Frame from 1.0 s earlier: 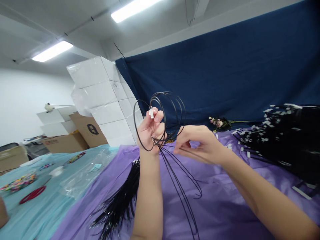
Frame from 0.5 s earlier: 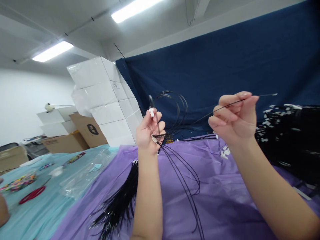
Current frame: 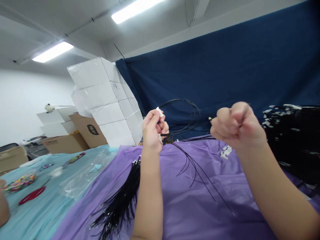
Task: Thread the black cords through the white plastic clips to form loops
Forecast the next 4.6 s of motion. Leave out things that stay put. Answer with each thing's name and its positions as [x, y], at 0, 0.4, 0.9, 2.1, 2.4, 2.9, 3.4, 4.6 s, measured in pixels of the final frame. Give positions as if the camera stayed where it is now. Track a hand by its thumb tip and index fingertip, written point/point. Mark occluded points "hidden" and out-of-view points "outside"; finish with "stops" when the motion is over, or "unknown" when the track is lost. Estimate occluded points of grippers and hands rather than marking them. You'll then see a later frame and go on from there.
black cord bundle with white clips: [170, 135] [175, 139] [177, 142] [184, 142] [187, 140] [183, 140] [172, 132] [171, 134]
left hand: [161, 110]/[161, 114] [170, 113]/[171, 118] [173, 118]/[174, 122] [183, 118]/[182, 123] [187, 117]/[185, 124] [182, 114]/[181, 119] [156, 108]/[157, 114] [160, 111]/[158, 116]
right hand: [245, 130]/[240, 117] [192, 129]/[192, 126] [193, 128]/[195, 126] [193, 125]/[189, 127] [196, 125]/[189, 129] [194, 121]/[188, 121] [177, 144]/[174, 145] [179, 140]/[174, 140]

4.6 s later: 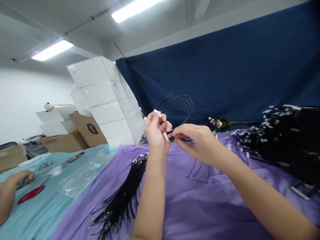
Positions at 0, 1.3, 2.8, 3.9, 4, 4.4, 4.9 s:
black cord bundle with white clips: [171, 133] [170, 135] [177, 136] [177, 138] [177, 138] [177, 139] [178, 141]
left hand: [160, 110]/[159, 115] [155, 109]/[158, 115] [166, 110]/[167, 114] [168, 110]/[171, 112] [169, 110]/[172, 112] [170, 110]/[172, 115] [174, 112]/[175, 116]
right hand: [179, 139]/[174, 140] [176, 142]/[173, 139] [196, 121]/[198, 111] [195, 124]/[190, 118] [195, 123]/[191, 117] [195, 127]/[184, 128] [197, 124]/[186, 124]

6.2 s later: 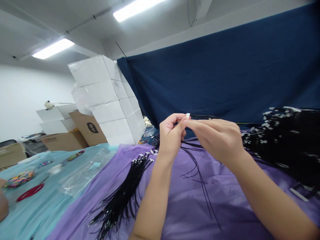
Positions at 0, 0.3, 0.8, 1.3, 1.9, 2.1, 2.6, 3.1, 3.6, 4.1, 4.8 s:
black cord bundle with white clips: [188, 142] [186, 142] [158, 131] [157, 129] [158, 133] [156, 133] [152, 133] [167, 132] [164, 129] [167, 131] [179, 141]
left hand: [190, 115]/[190, 120] [186, 113]/[187, 117] [144, 111]/[149, 109] [142, 112]/[145, 111] [148, 110]/[153, 110] [148, 111]/[152, 110] [145, 111]/[149, 109] [149, 110]/[155, 110] [148, 109]/[152, 110] [153, 108]/[155, 108] [174, 111]/[178, 114]
right hand: [194, 127]/[184, 127] [193, 125]/[186, 124] [201, 126]/[199, 127] [176, 147]/[173, 144] [177, 143]/[176, 140] [183, 138]/[183, 136] [220, 156]/[213, 146] [235, 150]/[230, 150] [237, 93]/[235, 92] outside/[270, 85] [197, 130]/[196, 128]

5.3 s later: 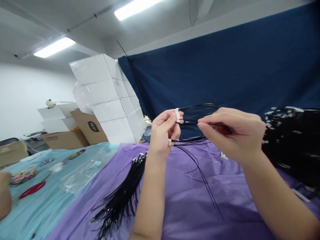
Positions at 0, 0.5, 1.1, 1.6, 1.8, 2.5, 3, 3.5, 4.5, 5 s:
black cord bundle with white clips: [181, 141] [182, 141] [182, 141] [182, 141] [182, 141] [182, 142] [182, 142] [183, 142] [177, 140] [174, 133]
left hand: [177, 112]/[182, 115] [181, 113]/[185, 115] [181, 113]/[185, 115] [182, 112]/[185, 114] [182, 113]/[186, 115] [181, 113]/[185, 117] [183, 114]/[187, 117] [183, 114]/[187, 117] [174, 110]/[176, 113] [166, 107]/[168, 109]
right hand: [200, 126]/[201, 128] [197, 126]/[197, 127] [198, 125]/[197, 128] [199, 124]/[195, 125] [200, 123]/[196, 124] [201, 124]/[195, 127] [198, 125]/[196, 127] [196, 126]/[195, 127] [195, 126]/[194, 125] [181, 141]/[182, 141]

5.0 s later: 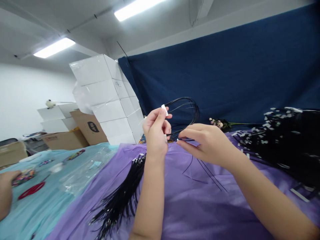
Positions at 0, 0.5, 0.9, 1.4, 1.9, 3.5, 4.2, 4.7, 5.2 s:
black cord bundle with white clips: [174, 133] [175, 134] [176, 135] [175, 134] [172, 132] [165, 129] [176, 138] [179, 140] [181, 141]
left hand: [166, 108]/[168, 110] [167, 107]/[170, 109] [169, 108]/[171, 110] [166, 108]/[168, 109] [156, 107]/[158, 109] [145, 106]/[148, 109] [170, 110]/[172, 113] [178, 112]/[179, 113] [183, 114]/[182, 114]
right hand: [180, 141]/[182, 141] [181, 141]/[180, 143] [181, 142]/[181, 143] [180, 142]/[180, 143] [187, 143]/[184, 142] [272, 107]/[268, 101] [299, 82]/[291, 88] [261, 95]/[256, 102] [195, 126]/[196, 128]

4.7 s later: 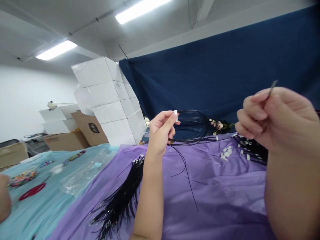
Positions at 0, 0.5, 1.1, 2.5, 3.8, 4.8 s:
black cord bundle with white clips: [178, 141] [181, 142] [181, 142] [185, 143] [187, 143] [188, 145]
left hand: [177, 113]/[178, 114] [182, 116]/[181, 116] [182, 116]/[184, 116] [189, 119]/[188, 116] [187, 115]/[189, 114] [189, 116]/[190, 118]
right hand: [257, 97]/[252, 104] [194, 127]/[195, 129] [194, 126]/[194, 129] [195, 124]/[196, 129] [201, 124]/[198, 126] [200, 126]/[197, 128]

